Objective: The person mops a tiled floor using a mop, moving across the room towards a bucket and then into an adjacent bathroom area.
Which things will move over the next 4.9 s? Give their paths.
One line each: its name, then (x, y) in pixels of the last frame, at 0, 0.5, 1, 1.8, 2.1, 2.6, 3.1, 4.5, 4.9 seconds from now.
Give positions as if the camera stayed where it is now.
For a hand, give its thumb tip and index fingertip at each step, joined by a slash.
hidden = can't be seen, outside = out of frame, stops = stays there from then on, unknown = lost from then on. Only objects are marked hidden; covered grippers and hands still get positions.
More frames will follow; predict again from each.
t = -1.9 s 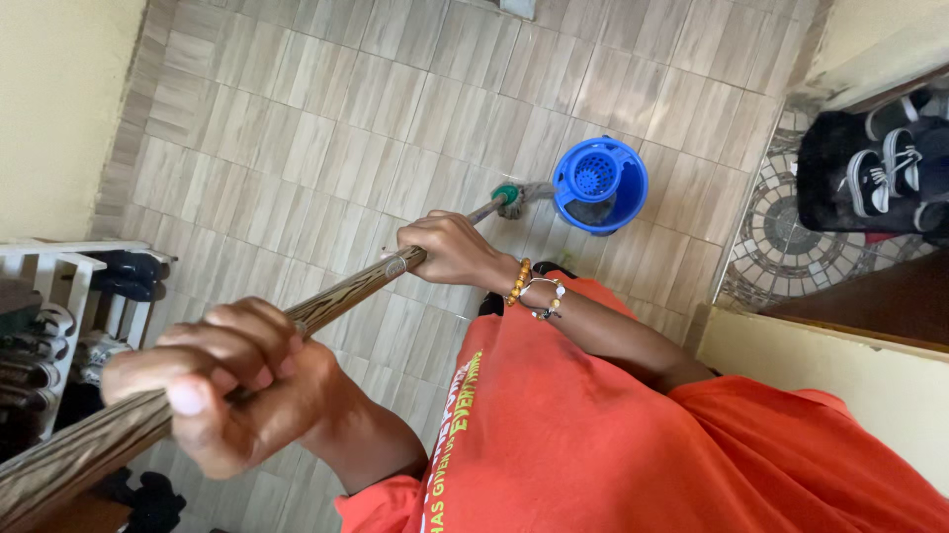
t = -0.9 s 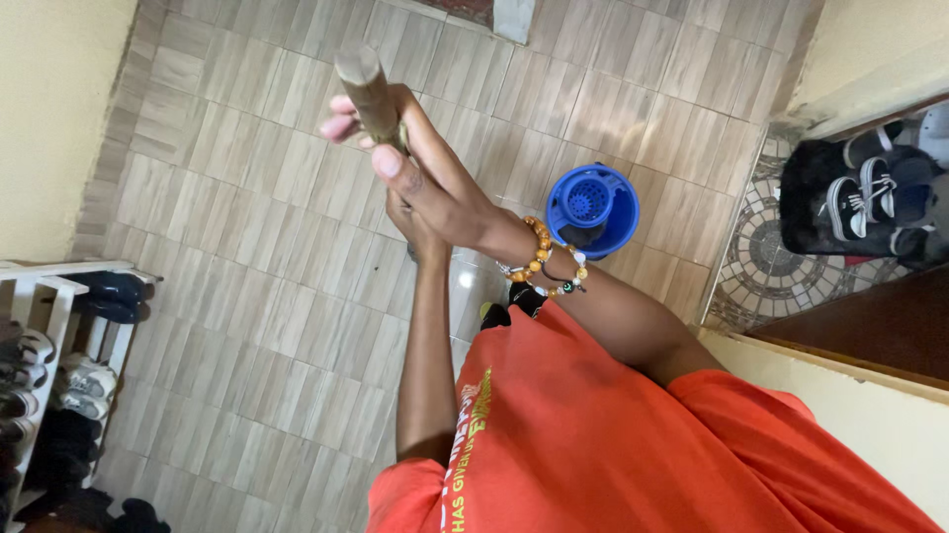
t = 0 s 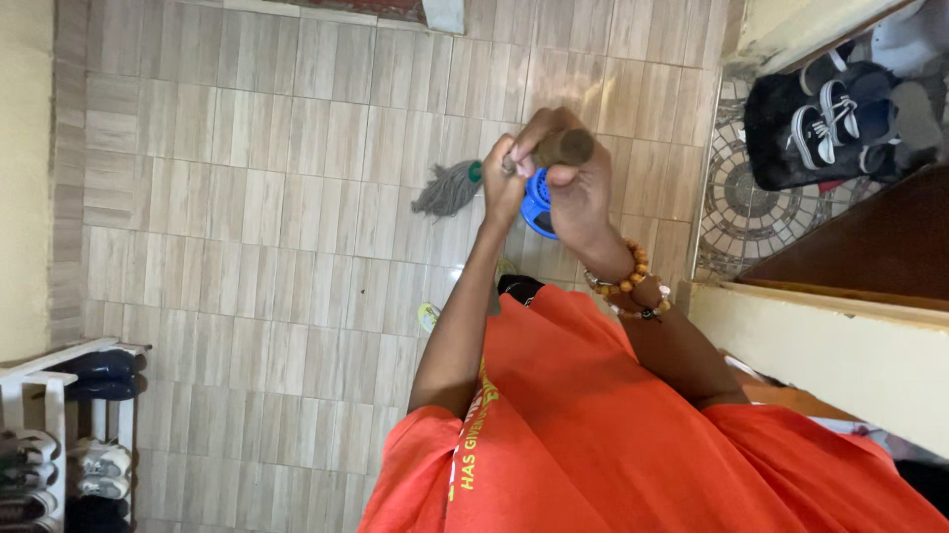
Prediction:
string mop with wooden handle: (519, 163) (530, 234) (473, 281) (411, 285) (400, 311) (422, 363) (450, 391) (316, 382) (293, 393)
left hand: (524, 157)/(524, 158) (552, 233)/(544, 235) (498, 274)/(494, 271) (436, 269)/(424, 265) (416, 288)/(408, 290) (448, 315)/(433, 311) (494, 344)/(474, 317) (356, 362)/(345, 351) (352, 360)/(334, 339)
right hand: (564, 183)/(525, 159) (659, 200)/(656, 183) (587, 315)/(578, 304) (484, 302)/(479, 297) (462, 329)/(458, 322) (517, 418)/(480, 435) outside/(496, 523) (372, 418)/(362, 437) (329, 438)/(319, 447)

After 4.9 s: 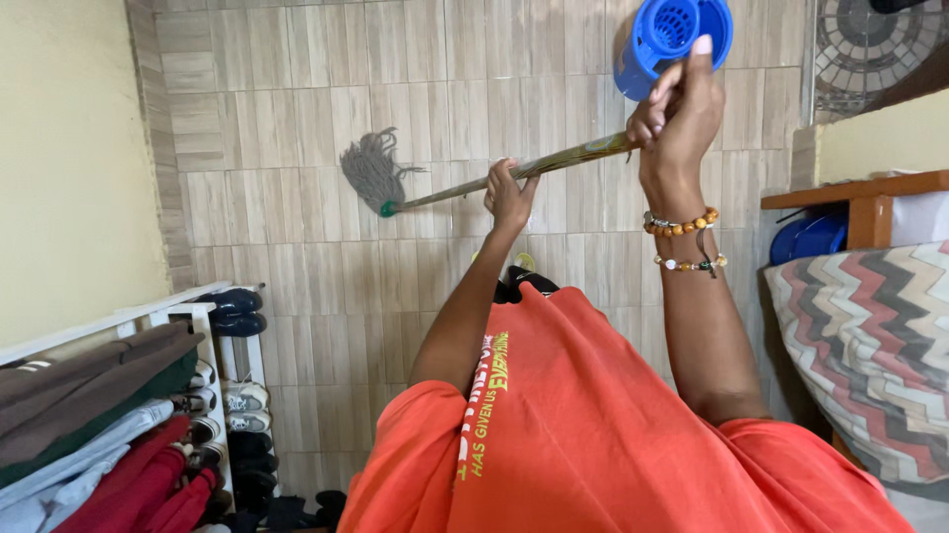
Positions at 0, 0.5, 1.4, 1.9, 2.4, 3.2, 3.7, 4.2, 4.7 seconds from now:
string mop with wooden handle: (528, 169) (585, 159) (615, 228) (525, 259) (442, 242) (433, 197) (436, 171) (423, 182) (385, 209)
left hand: (541, 173)/(513, 160) (600, 151)/(557, 127) (633, 246)/(606, 236) (544, 271)/(525, 257) (469, 244)/(453, 229) (485, 187)/(445, 162) (477, 154)/(451, 131) (476, 195)/(470, 176) (432, 220)/(423, 215)
right hand: (718, 48)/(668, 104) (830, 103)/(721, 171) (883, 240)/(813, 227) (734, 296)/(686, 300) (568, 214)/(550, 238) (581, 137)/(532, 187) (478, 162)/(454, 213) (361, 202)/(376, 219) (440, 187)/(433, 227)

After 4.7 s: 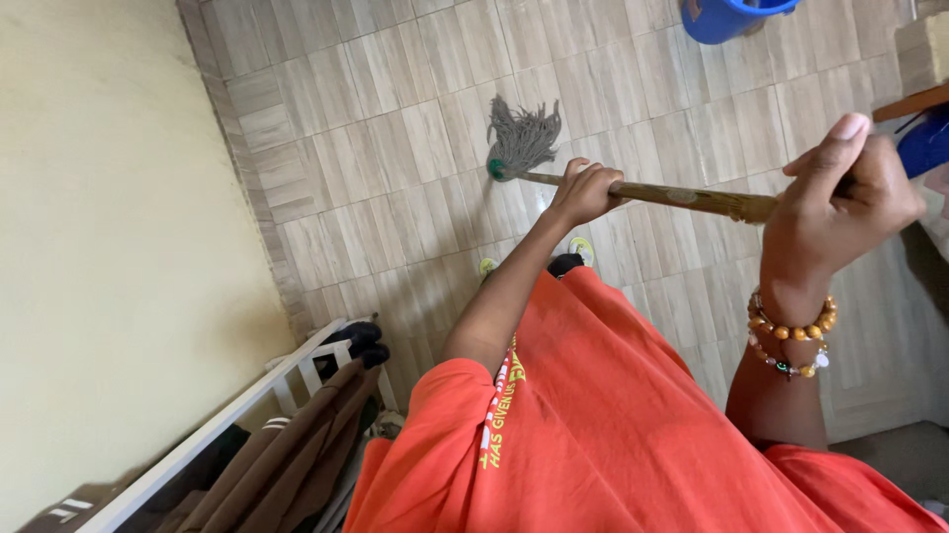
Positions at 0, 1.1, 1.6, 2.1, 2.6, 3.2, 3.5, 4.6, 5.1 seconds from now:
string mop with wooden handle: (626, 190) (478, 167) (480, 122) (496, 60) (564, 9) (583, 32) (542, 35) (396, 55) outside
left hand: (630, 197)/(616, 195) (487, 173)/(476, 168) (522, 135)/(468, 119) (549, 82)/(476, 79) (609, 56)/(553, 19) (592, 62)/(585, 58) (551, 61)/(548, 62) (433, 90)/(408, 77) (477, 5)/outside
right hand: (855, 125)/(801, 178) (542, 109)/(551, 138) outside outside/(576, 0) outside outside outside outside outside

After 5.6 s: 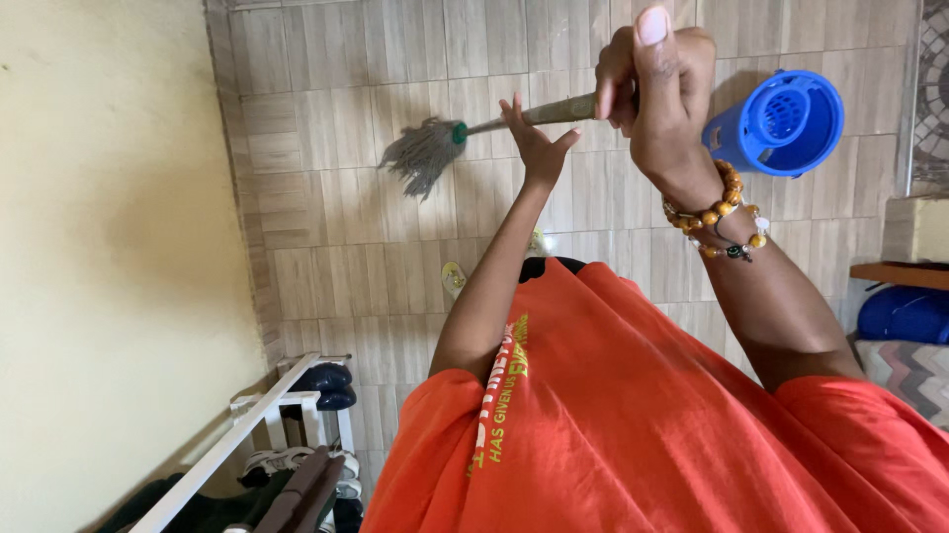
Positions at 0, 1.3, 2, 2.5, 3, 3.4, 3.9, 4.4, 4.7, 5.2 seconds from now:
string mop with wooden handle: (537, 116) (722, 150) (607, 217) (503, 235) (459, 243) (492, 259) (556, 281) (612, 317) (619, 357) (561, 351)
left hand: (582, 129)/(512, 93) (710, 170)/(702, 160) (603, 221)/(596, 216) (504, 240)/(504, 218) (479, 250)/(463, 221) (527, 261)/(489, 216) (584, 272)/(549, 219) (626, 302)/(620, 262) (625, 324)/(612, 315) (569, 324)/(553, 320)
right hand: (662, 25)/(613, 121) outside/(933, 98) (848, 225)/(774, 248) (651, 219)/(617, 253) (617, 205)/(561, 231) (692, 248)/(598, 274) (737, 378)/(627, 355) (749, 482)/(652, 428) (806, 480)/(711, 438) (751, 425)/(689, 431)

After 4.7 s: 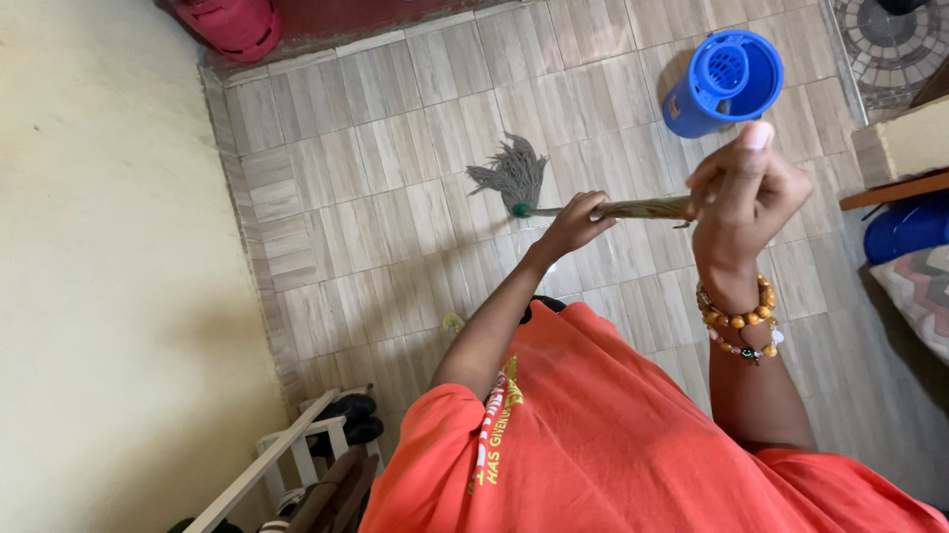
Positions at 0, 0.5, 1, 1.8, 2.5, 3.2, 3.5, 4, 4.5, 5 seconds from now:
string mop with wooden handle: (611, 210) (560, 233) (480, 245) (400, 268) (432, 279) (532, 300) (586, 309) (596, 340) (540, 340) (464, 358)
left hand: (618, 220)/(605, 215) (568, 238)/(552, 239) (491, 250)/(482, 250) (418, 266)/(406, 264) (462, 263)/(439, 260) (551, 260)/(516, 243) (605, 279)/(584, 265) (612, 326)/(588, 320) (536, 327)/(529, 330) (470, 344)/(463, 343)
right hand: (767, 134)/(694, 186) (724, 159)/(681, 212) (564, 197)/(558, 223) (442, 211)/(445, 234) (485, 186)/(462, 234) (610, 335)/(564, 360) (677, 357)/(612, 364) (765, 303)/(723, 319) (663, 296)/(652, 329) (526, 331)/(530, 349)

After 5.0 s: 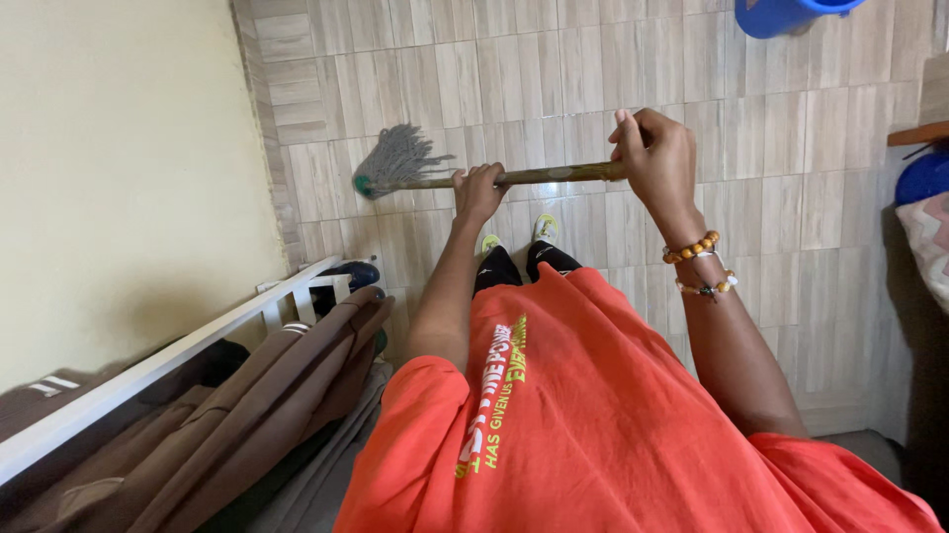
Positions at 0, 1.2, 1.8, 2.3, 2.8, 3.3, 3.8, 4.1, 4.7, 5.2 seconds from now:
string mop with wooden handle: (513, 178) (668, 172) (792, 164) (861, 202) (799, 256) (710, 272) (633, 292) (611, 296) (649, 320) (719, 324)
left hand: (508, 185)/(501, 183) (658, 170)/(628, 156) (752, 166)/(729, 133) (804, 199)/(787, 187) (757, 241)/(739, 240) (673, 251)/(662, 254) (599, 260)/(594, 266) (581, 266)/(576, 272) (614, 276)/(601, 278) (678, 271)/(649, 265)
right hand: (619, 109)/(614, 140) outside/(901, 119) outside outside outside outside/(925, 280) (821, 278)/(787, 308) (777, 271)/(749, 299) (934, 329)/(788, 331) outside/(878, 402)

